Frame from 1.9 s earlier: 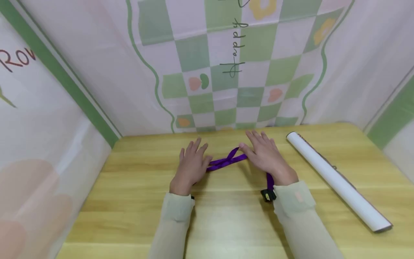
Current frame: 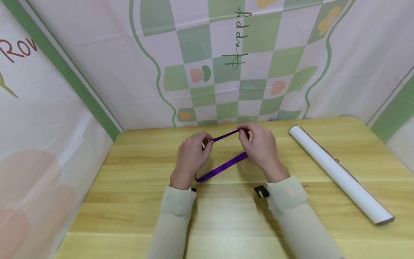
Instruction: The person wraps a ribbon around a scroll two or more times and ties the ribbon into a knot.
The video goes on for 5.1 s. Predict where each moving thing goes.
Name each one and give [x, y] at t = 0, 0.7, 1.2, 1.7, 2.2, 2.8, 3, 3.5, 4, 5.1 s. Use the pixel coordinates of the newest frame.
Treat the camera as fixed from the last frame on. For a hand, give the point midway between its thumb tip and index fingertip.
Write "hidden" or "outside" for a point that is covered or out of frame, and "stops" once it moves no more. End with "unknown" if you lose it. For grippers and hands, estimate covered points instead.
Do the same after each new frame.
purple satin ribbon: [226, 135] [232, 117] [226, 114] [228, 129] [228, 164] [229, 163] [231, 163] [231, 162] [231, 162] [231, 166]
white rolled scroll with red edge: [336, 170] [336, 170] [336, 170] [336, 170] [336, 170] [336, 170] [336, 170] [336, 170] [333, 172] [274, 165]
left hand: [221, 141] [178, 125] [133, 122] [118, 126] [153, 148] [160, 180] [163, 182] [196, 173] [213, 177] [203, 171]
right hand: [248, 129] [300, 109] [326, 105] [350, 108] [316, 139] [314, 160] [326, 162] [355, 175] [354, 183] [284, 177]

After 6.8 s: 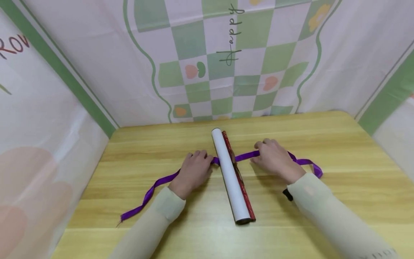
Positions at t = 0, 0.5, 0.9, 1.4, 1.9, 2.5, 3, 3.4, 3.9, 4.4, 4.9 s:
purple satin ribbon: [239, 158] [239, 165] [242, 165] [244, 164] [246, 162] [257, 149] [252, 167] [231, 171] [234, 171] stops
left hand: [222, 161] [231, 159] [223, 162] [202, 168] [222, 171] [296, 166] [256, 149] [186, 109] [177, 122] [229, 160] [200, 161]
right hand: [260, 154] [251, 168] [256, 168] [283, 159] [286, 148] [301, 100] [280, 105] [209, 152] [195, 154] [291, 170] [295, 174]

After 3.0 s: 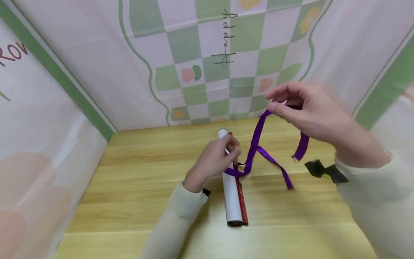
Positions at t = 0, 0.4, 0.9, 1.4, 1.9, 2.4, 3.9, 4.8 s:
purple satin ribbon: [248, 167] [226, 171] [230, 171] [231, 169] stops
left hand: [252, 149] [181, 110] [173, 123] [226, 161] [198, 162] [187, 149] [232, 168] [229, 165]
right hand: [273, 105] [205, 152] [192, 155] [287, 170] [291, 174] [284, 155] [255, 145] [255, 149]

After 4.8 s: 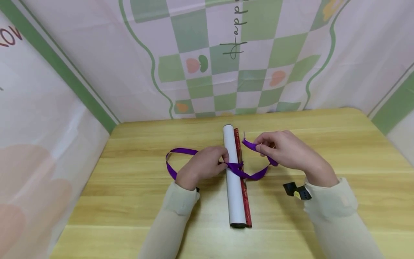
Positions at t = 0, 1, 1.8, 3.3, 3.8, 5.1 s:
purple satin ribbon: [235, 168] [235, 164] [231, 159] [231, 150] [236, 154] [234, 163]
left hand: [235, 165] [235, 157] [234, 154] [234, 138] [233, 137] [232, 162]
right hand: [264, 149] [250, 154] [242, 150] [238, 145] [241, 139] [274, 146]

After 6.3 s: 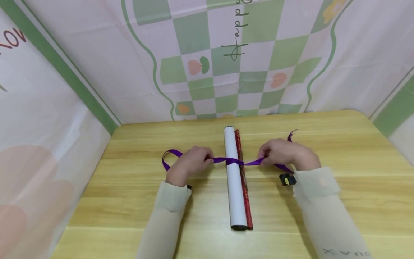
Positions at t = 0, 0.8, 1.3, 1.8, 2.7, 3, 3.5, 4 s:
left hand: [223, 161] [230, 159] [228, 157] [229, 158] [226, 167] [229, 162] [233, 143] [237, 131]
right hand: [268, 164] [258, 167] [261, 169] [259, 166] [262, 164] [260, 159] [256, 139] [251, 133]

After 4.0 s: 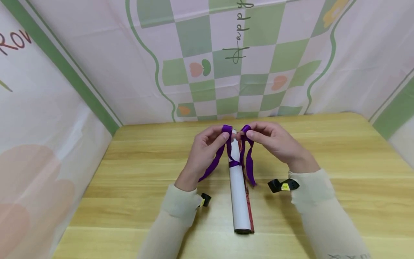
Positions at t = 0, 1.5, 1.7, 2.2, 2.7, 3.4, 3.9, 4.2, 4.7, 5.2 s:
purple satin ribbon: [235, 163] [235, 162] [236, 162] [236, 162] [235, 161] [235, 156] [236, 149] stops
right hand: [252, 135] [248, 128] [249, 129] [250, 129] [246, 134] [245, 139] [244, 138] stops

